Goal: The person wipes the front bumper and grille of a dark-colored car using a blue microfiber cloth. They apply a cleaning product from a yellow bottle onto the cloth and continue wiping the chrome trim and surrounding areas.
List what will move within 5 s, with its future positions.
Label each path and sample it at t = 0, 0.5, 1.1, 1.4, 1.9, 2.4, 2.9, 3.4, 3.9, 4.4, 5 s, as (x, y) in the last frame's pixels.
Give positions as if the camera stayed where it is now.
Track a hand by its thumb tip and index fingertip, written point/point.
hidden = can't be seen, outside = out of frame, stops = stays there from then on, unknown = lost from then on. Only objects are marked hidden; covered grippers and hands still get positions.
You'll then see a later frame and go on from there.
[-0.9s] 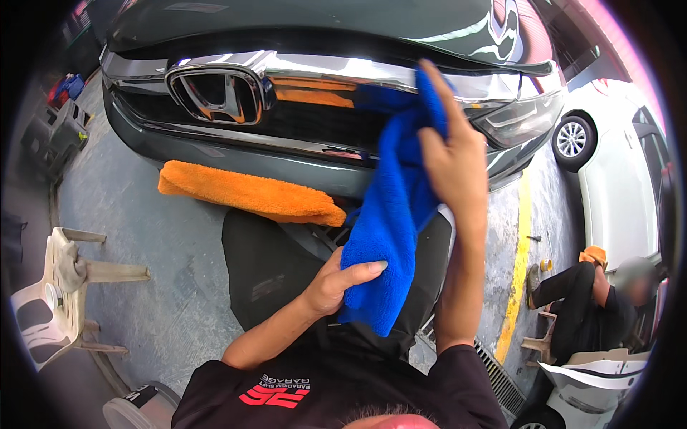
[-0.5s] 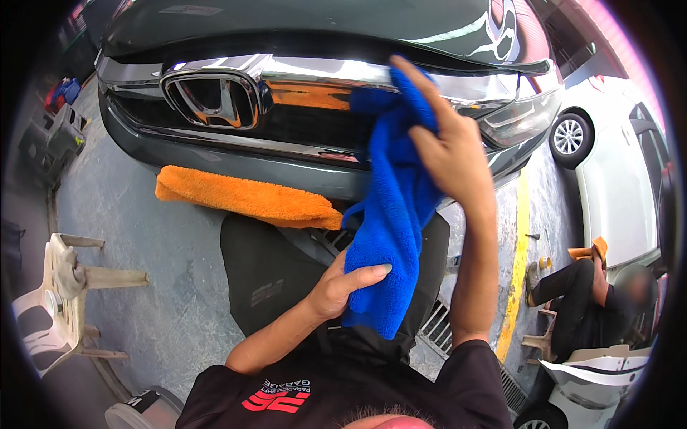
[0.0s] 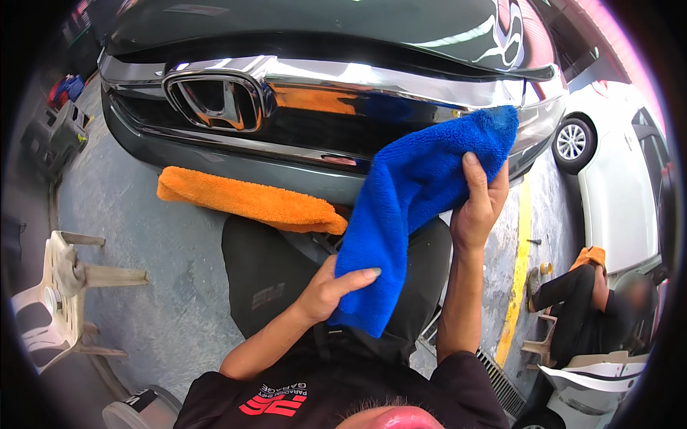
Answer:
blue microfiber cloth: (399, 198) (425, 216) (405, 230) (404, 223) (373, 220) (360, 216) (353, 217) (340, 217) (338, 214) (363, 209) (381, 218)
left hand: (374, 271)/(387, 261) (403, 288)/(415, 276) (410, 283)/(421, 277) (407, 278)/(418, 272) (394, 274)/(407, 260) (382, 264)/(397, 253) (382, 262)/(397, 256) (372, 261)/(388, 254) (370, 262)/(384, 250) (387, 265)/(401, 253) (395, 266)/(408, 260)
right hand: (468, 156)/(480, 126) (487, 119)/(494, 97) (427, 124)/(419, 80) (434, 120)/(428, 77) (362, 115)/(349, 70) (336, 101)/(310, 58) (324, 102)/(309, 55) (299, 97)/(287, 55) (302, 92)/(293, 54) (349, 81)/(335, 55) (367, 88)/(356, 61)

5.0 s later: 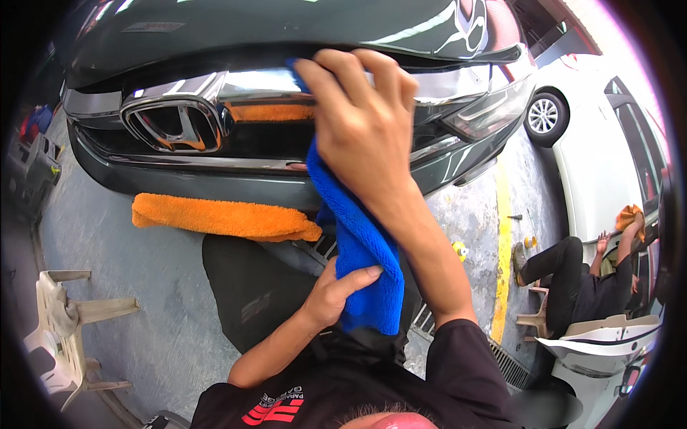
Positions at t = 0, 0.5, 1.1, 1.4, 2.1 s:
blue microfiber cloth: (357, 225) (390, 225) (427, 216) (423, 216) (422, 212)
left hand: (376, 269)/(389, 260) (411, 270)/(421, 264) (443, 258)/(451, 252) (444, 257)/(451, 254) (434, 259)/(442, 249)
right hand: (332, 94)/(319, 68) (377, 96)/(365, 70) (448, 94)/(434, 71) (437, 96)/(421, 73) (445, 97)/(429, 73)

